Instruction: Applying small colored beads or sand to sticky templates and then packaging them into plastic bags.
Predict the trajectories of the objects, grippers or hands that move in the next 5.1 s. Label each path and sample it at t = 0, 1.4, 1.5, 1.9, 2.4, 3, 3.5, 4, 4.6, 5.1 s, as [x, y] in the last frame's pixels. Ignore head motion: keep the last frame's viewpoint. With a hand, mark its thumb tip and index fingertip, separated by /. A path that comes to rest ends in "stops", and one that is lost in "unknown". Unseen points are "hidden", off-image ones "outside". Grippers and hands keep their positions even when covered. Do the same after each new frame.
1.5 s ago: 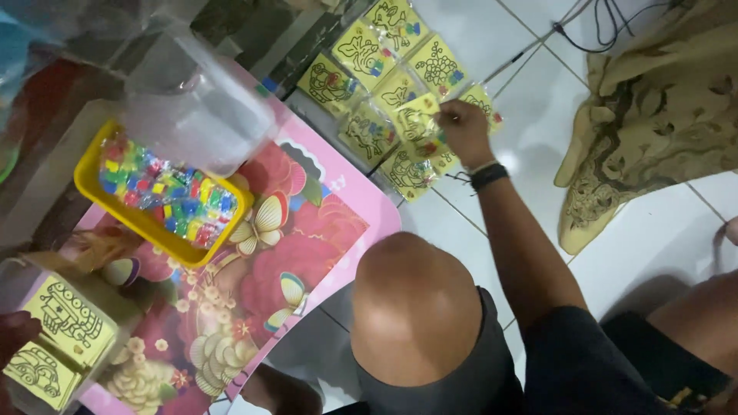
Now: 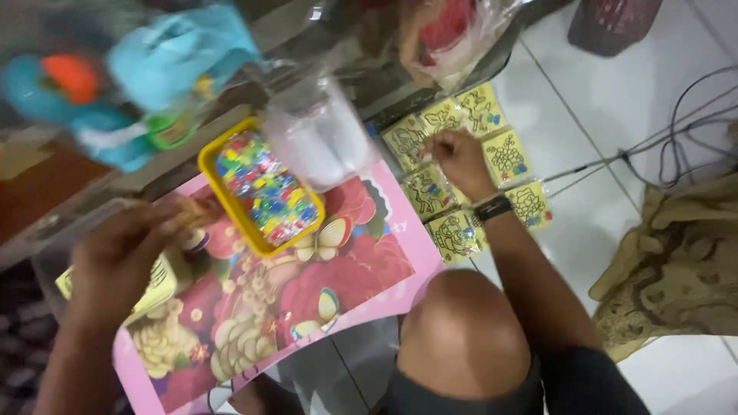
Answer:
yellow tank picture card: [156, 285] [156, 285] [156, 285] [156, 285] [156, 285] [156, 285] [156, 285] [156, 285] [143, 261] outside
clear plastic bag: hidden hidden [335, 149] [174, 220] [95, 293] [139, 289] [136, 276] [44, 257] outside [86, 320]
left hand: [171, 230]/[180, 223] [148, 296]/[155, 280] [138, 295]/[143, 279] [114, 315]/[57, 259] [127, 309]/[139, 287] [155, 283]/[149, 278] [155, 294]/[152, 271] [63, 288]/[50, 281] outside [65, 311]/[62, 292]
right hand: [427, 148]/[423, 145] [328, 138]/[334, 144] [331, 132]/[338, 136] [170, 205]/[177, 201] [93, 278]/[102, 260] [119, 292]/[92, 250] [139, 281]/[139, 280] [164, 244]/[155, 239] [152, 239]/[135, 224] [50, 192]/[70, 203]

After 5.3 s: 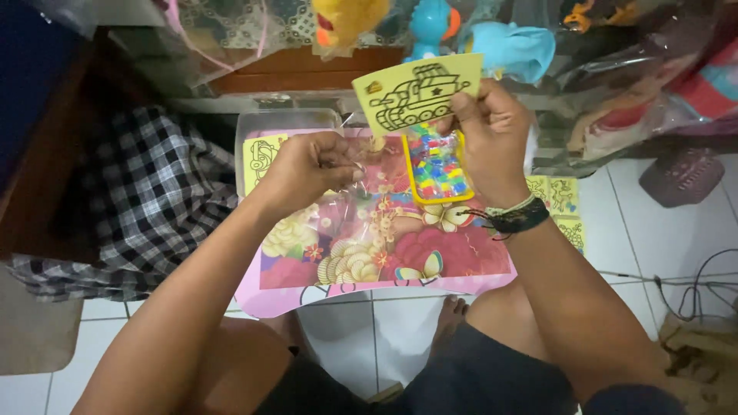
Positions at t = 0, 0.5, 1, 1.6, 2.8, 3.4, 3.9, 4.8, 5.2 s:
yellow tank picture card: [417, 95] [422, 130] [407, 146] [375, 168] [365, 177] [355, 168] [350, 172] [375, 189] [379, 192]
clear plastic bag: [346, 190] [361, 202] [369, 188] [368, 172] [363, 166] [353, 149] [352, 151] [371, 182] [373, 184]
strip of colored sand packets: hidden hidden hidden hidden hidden hidden [463, 141] [402, 171] [398, 165]
left hand: [354, 178]/[353, 159] [364, 185]/[369, 170] [368, 188]/[367, 173] [355, 171]/[361, 161] [342, 185]/[345, 164] [337, 183]/[333, 167] [338, 187]/[329, 172] [349, 197]/[347, 186] [356, 197]/[357, 182]
right hand: [453, 93]/[450, 100] [440, 123]/[436, 129] [428, 136]/[424, 142] [396, 158]/[392, 158] [406, 149]/[414, 145] [425, 189]/[418, 172] [461, 140]/[461, 133] [404, 173]/[397, 168] [400, 173]/[401, 174]

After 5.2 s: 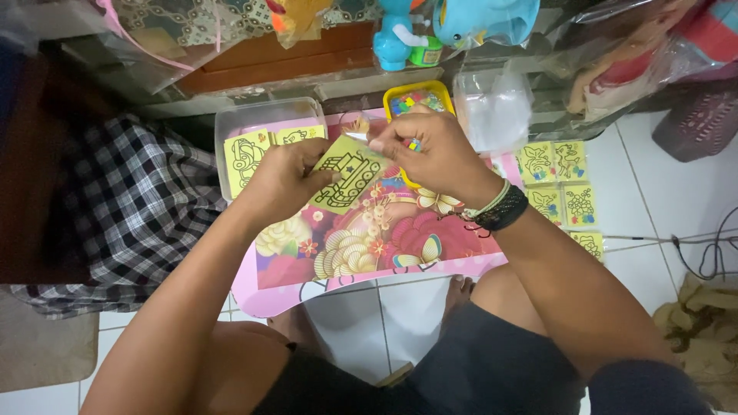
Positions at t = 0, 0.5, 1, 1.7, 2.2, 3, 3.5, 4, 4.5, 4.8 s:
yellow tank picture card: [347, 175] [349, 177] [343, 191] [340, 191] [335, 182] [294, 127] [293, 123] [276, 126] [266, 121] [261, 117]
clear plastic bag: [352, 165] [353, 163] [346, 177] [344, 177] [340, 168] [299, 104] [299, 100] [280, 103] [269, 98] [264, 95]
strip of colored sand packets: [375, 142] [368, 138] [357, 165] [365, 175] [361, 181] [312, 128] [311, 133] [293, 134] [281, 129] [278, 126]
left hand: [336, 180]/[336, 164] [338, 186]/[341, 157] [349, 190]/[356, 137] [339, 179]/[345, 118] [331, 178]/[333, 128] [283, 116]/[288, 102] [282, 115]/[285, 103] [265, 116]/[270, 102] [249, 111]/[254, 98] [245, 109]/[250, 98]
right hand: [377, 151]/[378, 152] [377, 139]/[373, 137] [369, 160]/[362, 153] [372, 160]/[373, 158] [363, 142]/[363, 145] [393, 108]/[388, 100] [351, 120]/[344, 122] [346, 119]/[344, 130] [346, 126]/[345, 128] [347, 114]/[345, 119]

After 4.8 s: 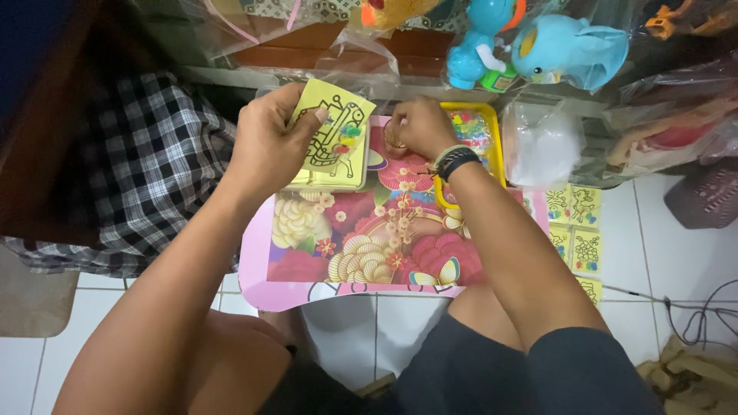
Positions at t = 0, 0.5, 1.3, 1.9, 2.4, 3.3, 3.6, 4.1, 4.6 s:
yellow tank picture card: [332, 124] [369, 135] [422, 171] [410, 162] [424, 163] [417, 179] [420, 175] [406, 167] [406, 169]
clear plastic bag: [341, 103] [382, 117] [434, 155] [423, 138] [435, 141] [420, 170] [427, 155] [412, 151] [409, 162]
strip of colored sand packets: [347, 137] [382, 150] [429, 199] [427, 180] [443, 180] [437, 198] [435, 198] [425, 186] [424, 187]
wooden toothpick: [395, 130] [478, 107] [473, 158] hidden hidden hidden hidden hidden hidden
left hand: [319, 113]/[325, 102] [356, 127]/[363, 111] [413, 167]/[425, 153] [404, 151]/[412, 138] [413, 152]/[421, 140] [405, 134]/[414, 128] [410, 148]/[409, 79] [399, 144]/[408, 113] [404, 153]/[412, 118]
right hand: [398, 130]/[394, 133] [496, 103]/[506, 98] [485, 158]/[488, 146] [470, 150]/[481, 116] [477, 141]/[483, 100] [452, 146]/[442, 144] [465, 141]/[451, 147] [446, 159]/[474, 89] [437, 160]/[444, 127]

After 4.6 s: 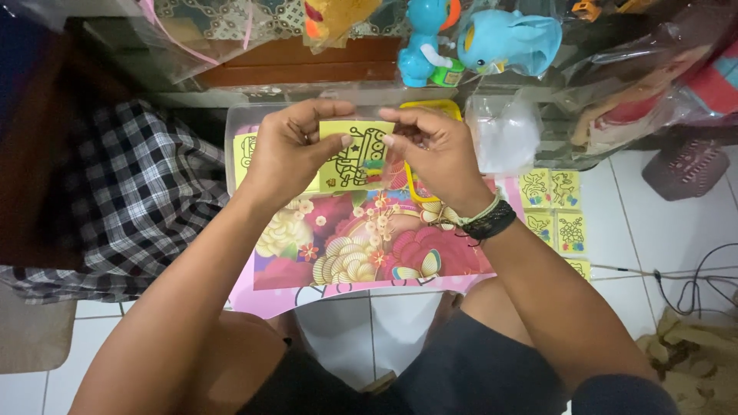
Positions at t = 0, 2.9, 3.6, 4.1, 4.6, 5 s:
yellow tank picture card: [354, 156] [491, 261] [498, 260] [600, 258] hidden hidden
clear plastic bag: [356, 149] [491, 261] [498, 260] [600, 258] hidden hidden
right hand: [383, 144]/[384, 113] [514, 252]/[514, 255] [512, 250]/[520, 254] [605, 186]/[601, 181] [502, 142]/[520, 132] [495, 151]/[510, 159]

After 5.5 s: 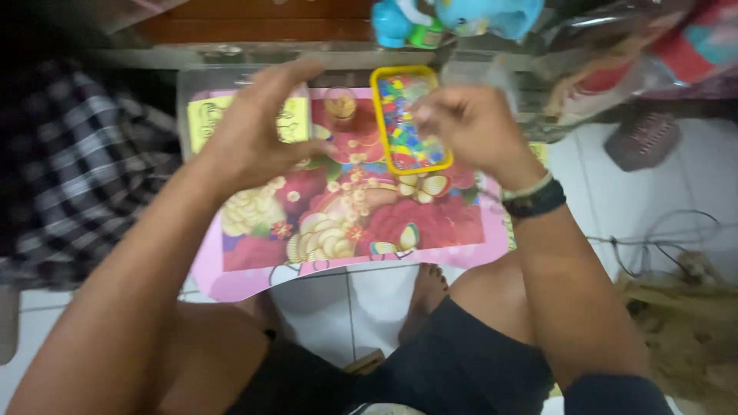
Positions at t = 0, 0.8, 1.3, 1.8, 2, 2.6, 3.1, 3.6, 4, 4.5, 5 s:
clear plastic bag: [409, 119] [358, 125] [335, 155] [344, 135] [343, 130] [184, 40] [161, 42] [277, 50] [355, 125] [364, 162] [365, 130]
yellow car picture card: [208, 123] [208, 123] [208, 123] [208, 123] [208, 123] [208, 123] [208, 123] outside [439, 44] [434, 70] [365, 132]
left hand: [327, 155]/[321, 69] [343, 151]/[342, 143] [341, 148]/[337, 158] [344, 139]/[323, 156] [342, 142]/[324, 145] [171, 95]/[157, 88] [150, 93]/[134, 84] [255, 103]/[256, 89] [359, 136]/[362, 124] [362, 140]/[372, 120] [362, 139]/[361, 133]
right hand: [430, 116]/[424, 116] [396, 84]/[379, 67] [361, 127]/[351, 76] [373, 111]/[356, 122] [350, 141]/[352, 141] [278, 127]/[276, 107] [240, 114]/[242, 95] [465, 23]/[477, 21] [476, 67]/[482, 63] [467, 73]/[466, 71] [398, 120]/[398, 106]

